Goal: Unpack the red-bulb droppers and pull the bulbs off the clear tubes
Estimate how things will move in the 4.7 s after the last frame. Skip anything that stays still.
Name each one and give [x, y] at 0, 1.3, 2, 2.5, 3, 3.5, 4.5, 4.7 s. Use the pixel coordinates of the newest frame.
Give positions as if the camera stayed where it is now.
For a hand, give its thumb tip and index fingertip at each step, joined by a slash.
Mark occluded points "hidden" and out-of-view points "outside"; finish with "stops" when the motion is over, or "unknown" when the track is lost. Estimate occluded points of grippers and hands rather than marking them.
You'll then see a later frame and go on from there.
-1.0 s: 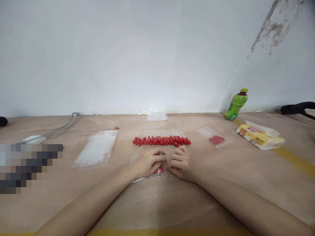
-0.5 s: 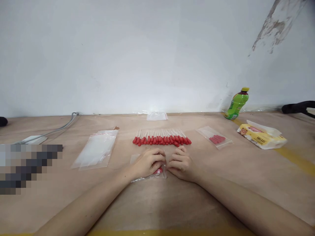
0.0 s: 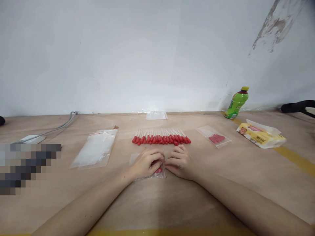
clear zip bag: [148, 168] [148, 167] [150, 165] stops
bunch of red-bulb droppers: hidden hidden [153, 159] [154, 157] [162, 151] [176, 122] [160, 137] hidden
left hand: [159, 162]/[163, 164] [157, 159]/[158, 163] [152, 173]/[155, 152] [150, 171]/[152, 151] [151, 169]/[152, 153] [148, 170]/[151, 155] [149, 172]/[153, 157] [148, 168]/[154, 157]
right hand: [166, 164]/[166, 165] [166, 162]/[165, 166] [160, 160]/[164, 163] [155, 161]/[154, 157] [164, 151]/[164, 148] [180, 121]/[178, 118] [155, 137]/[153, 137] [167, 152]/[167, 153]

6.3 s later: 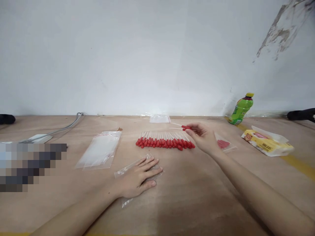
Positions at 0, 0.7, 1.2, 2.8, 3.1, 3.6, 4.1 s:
clear zip bag: [138, 178] [139, 177] [112, 154] [92, 156] stops
clear zip bag: [222, 144] [217, 141] hidden [151, 167] stops
left hand: [154, 185]/[163, 171] [143, 158]/[141, 154] [116, 140]/[111, 140] [161, 175]/[164, 159] stops
right hand: [187, 130]/[186, 126] [206, 138]/[209, 137] unknown

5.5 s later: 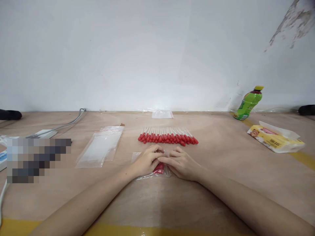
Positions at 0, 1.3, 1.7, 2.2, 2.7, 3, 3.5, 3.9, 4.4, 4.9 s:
bunch of red-bulb droppers: hidden hidden hidden hidden hidden hidden [158, 158] [159, 158] [161, 157] [168, 153]
left hand: [161, 157]/[167, 159] [160, 158]/[164, 162] [162, 161]/[164, 163] [154, 153]/[159, 157] [157, 159]/[164, 148] [153, 172]/[157, 150] [155, 171]/[158, 150] [155, 172]/[158, 151] stops
right hand: [168, 163]/[159, 160] [167, 164]/[169, 167] [168, 164]/[169, 167] [168, 164]/[166, 167] [165, 160]/[161, 156] [163, 162]/[163, 161] [161, 162]/[161, 159] [164, 161]/[163, 160] [165, 162]/[163, 158] [172, 150]/[170, 150]

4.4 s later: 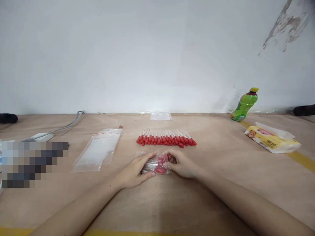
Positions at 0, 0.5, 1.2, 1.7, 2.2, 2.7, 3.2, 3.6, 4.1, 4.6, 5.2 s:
clear zip bag: [154, 164] [154, 164] [152, 163] [152, 163] [151, 164] [152, 164] [151, 162] [144, 161] [144, 162] stops
bunch of red-bulb droppers: [159, 159] [167, 155] [181, 136] [182, 139] hidden hidden hidden hidden hidden hidden hidden
bunch of red-bulb droppers: [156, 168] [156, 168] [156, 168] [156, 168] [154, 167] [158, 161] [161, 159] [178, 150] [168, 137] [162, 138] hidden
left hand: [154, 174]/[157, 153] [153, 173]/[156, 155] [151, 174]/[154, 155] [152, 174]/[155, 155] [152, 172]/[154, 154] [152, 172]/[155, 154] [153, 174]/[156, 154] [150, 181]/[156, 162] [150, 171]/[156, 158] unknown
right hand: [164, 164]/[162, 160] [171, 152]/[169, 152] [179, 135]/[174, 133] [178, 141]/[175, 140] [162, 175]/[160, 167] [163, 167]/[159, 163] [162, 162]/[162, 157] [185, 147]/[184, 145] [165, 133]/[160, 131] [156, 137]/[155, 135] [161, 167]/[157, 158]

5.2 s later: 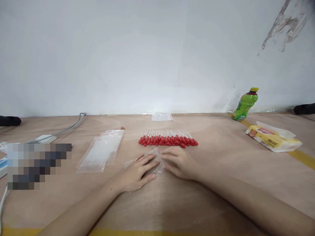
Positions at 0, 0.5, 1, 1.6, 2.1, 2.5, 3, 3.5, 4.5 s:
clear zip bag: [147, 165] [148, 176] [101, 151] [93, 161] stops
red dropper bulb: hidden hidden hidden [140, 141] [141, 133] [160, 154] [162, 158] [165, 158] [162, 160]
clear dropper tube: hidden hidden hidden [143, 134] [146, 127] [171, 155] [170, 158] [170, 159] [168, 160]
left hand: [155, 178]/[161, 162] [150, 160]/[147, 158] [103, 138]/[99, 135] [132, 138]/[131, 138] [139, 134]/[138, 136] [156, 155]/[157, 155] [165, 162]/[167, 154] [165, 161]/[169, 156] [164, 161]/[167, 161]
right hand: [164, 167]/[160, 158] [166, 178]/[158, 163] [169, 167]/[165, 161] [171, 168]/[165, 160] [171, 167]/[165, 159] [172, 160]/[171, 147] [170, 159]/[168, 159] [170, 161]/[166, 161] [171, 162]/[170, 165]

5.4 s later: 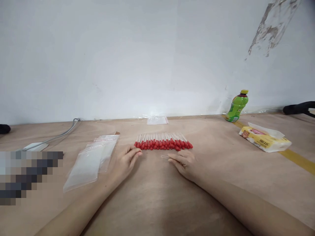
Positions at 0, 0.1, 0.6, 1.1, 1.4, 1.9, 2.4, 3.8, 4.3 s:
red dropper bulb: [136, 150] [135, 151] [128, 153] [122, 154] stops
clear dropper tube: [166, 158] [164, 157] [161, 154] [159, 159] stops
red-bulb dropper: hidden hidden hidden hidden hidden [151, 144] [152, 144] [160, 171] [160, 172]
left hand: [139, 153]/[141, 153] [132, 147]/[134, 146] [121, 153]/[122, 146] [126, 150]/[124, 145] [140, 150]/[141, 146] [157, 145]/[155, 145] [147, 151]/[148, 149] [159, 171]/[162, 171] [157, 174]/[161, 173]
right hand: [172, 160]/[168, 157] [171, 159]/[166, 154] [164, 160]/[161, 160] [154, 170]/[159, 165] [155, 171]/[158, 161] [163, 174]/[163, 162] [161, 174]/[160, 162] [164, 171]/[166, 174] [167, 174]/[164, 173]

